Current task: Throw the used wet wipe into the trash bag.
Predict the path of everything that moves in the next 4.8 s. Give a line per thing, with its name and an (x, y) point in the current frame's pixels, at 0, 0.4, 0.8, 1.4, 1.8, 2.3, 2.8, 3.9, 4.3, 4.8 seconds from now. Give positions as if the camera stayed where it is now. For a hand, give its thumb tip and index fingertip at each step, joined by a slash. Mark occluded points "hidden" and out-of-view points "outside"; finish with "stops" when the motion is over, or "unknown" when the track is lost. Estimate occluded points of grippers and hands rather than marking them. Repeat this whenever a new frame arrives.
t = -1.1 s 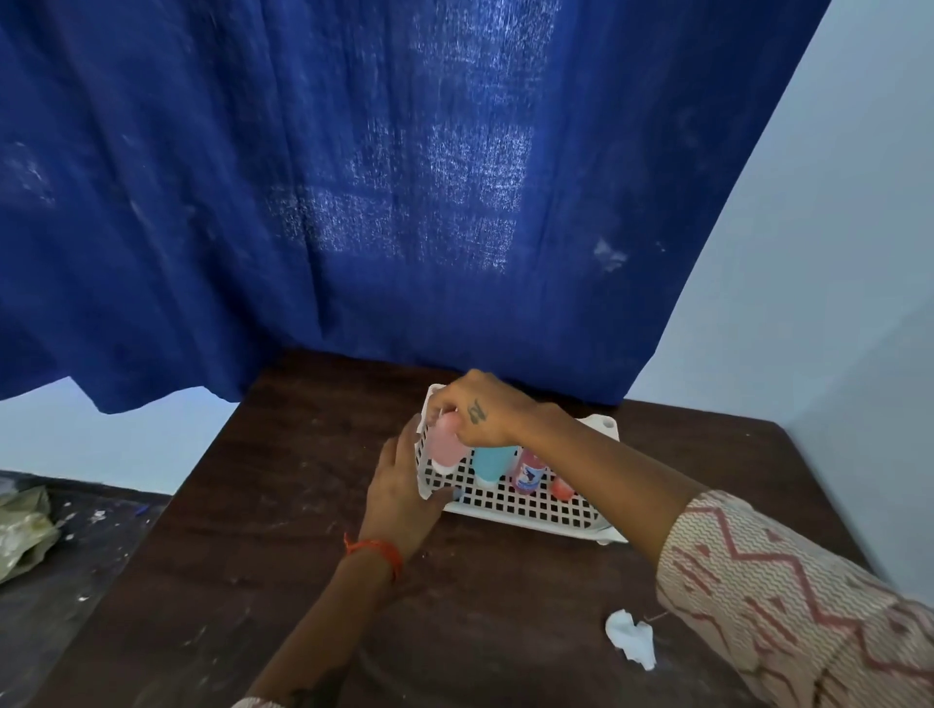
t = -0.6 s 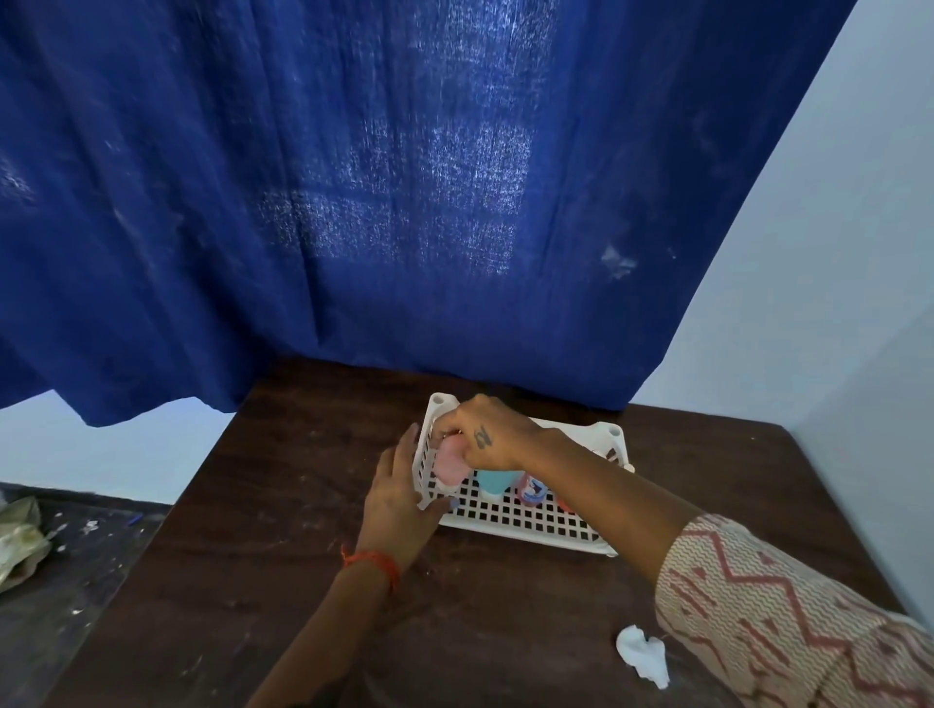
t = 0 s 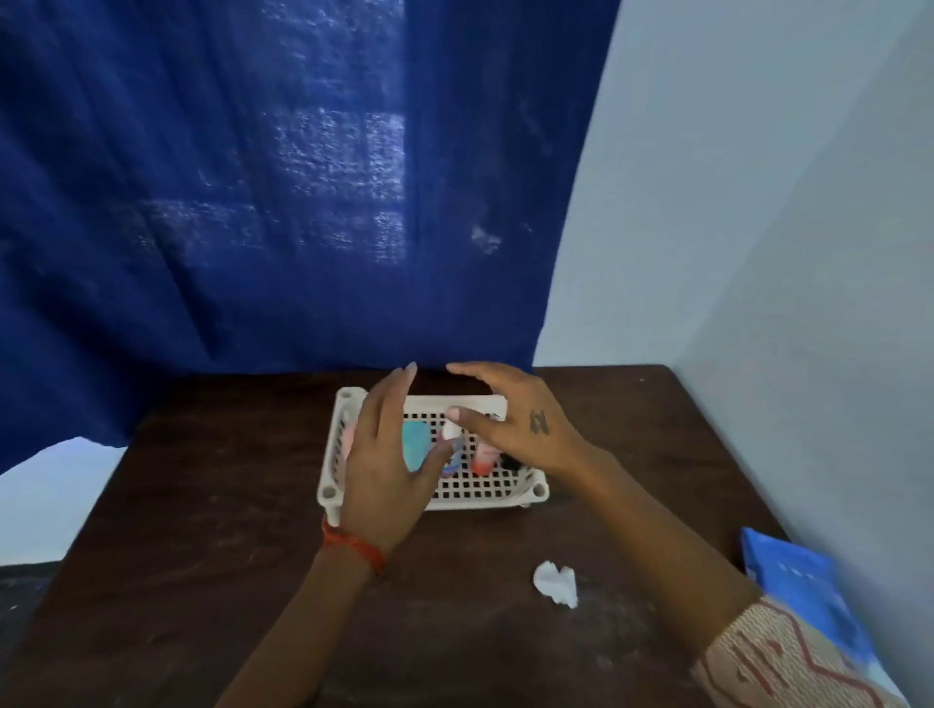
slim peach spray bottle with silver top: (485, 457) (485, 457) (485, 457) (485, 457) (485, 457) (497, 496) (494, 472) (486, 450) stops
left hand: (450, 437)/(410, 366) (577, 543)/(571, 468) (558, 565)/(557, 522) (553, 570)/(548, 525) (554, 578)/(553, 542) (536, 576)/(540, 567) (519, 578)/(518, 545) (505, 562)/(504, 532) (535, 570)/(532, 531) (553, 579)/(560, 549)
right hand: (448, 409)/(448, 366) (577, 515)/(583, 479) (570, 571)/(574, 553) (576, 584)/(569, 574) (581, 575)/(580, 565) (518, 532)/(524, 497) (518, 476)/(501, 464) (492, 425)/(489, 406) (577, 477)/(583, 462) (578, 588)/(580, 572)

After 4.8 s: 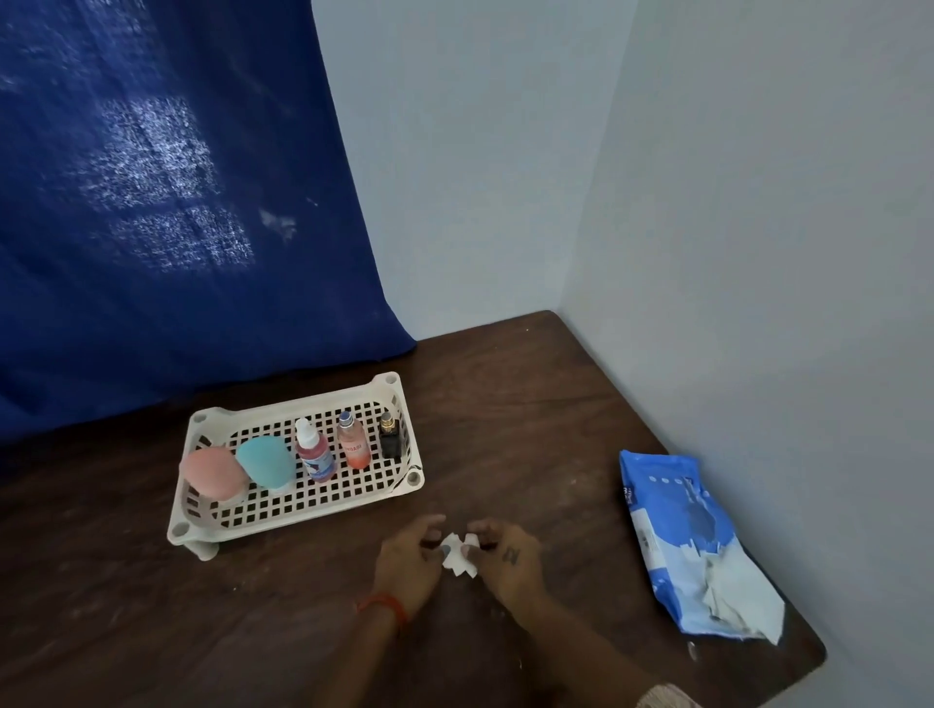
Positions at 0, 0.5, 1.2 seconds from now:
crumpled white wet wipe: (460, 555) (523, 528) (720, 567)
left hand: (442, 549)/(447, 518) (506, 521)/(508, 517) (695, 550)/(703, 537)
right hand: (467, 551)/(470, 534) (531, 520)/(532, 513) (738, 569)/(743, 563)

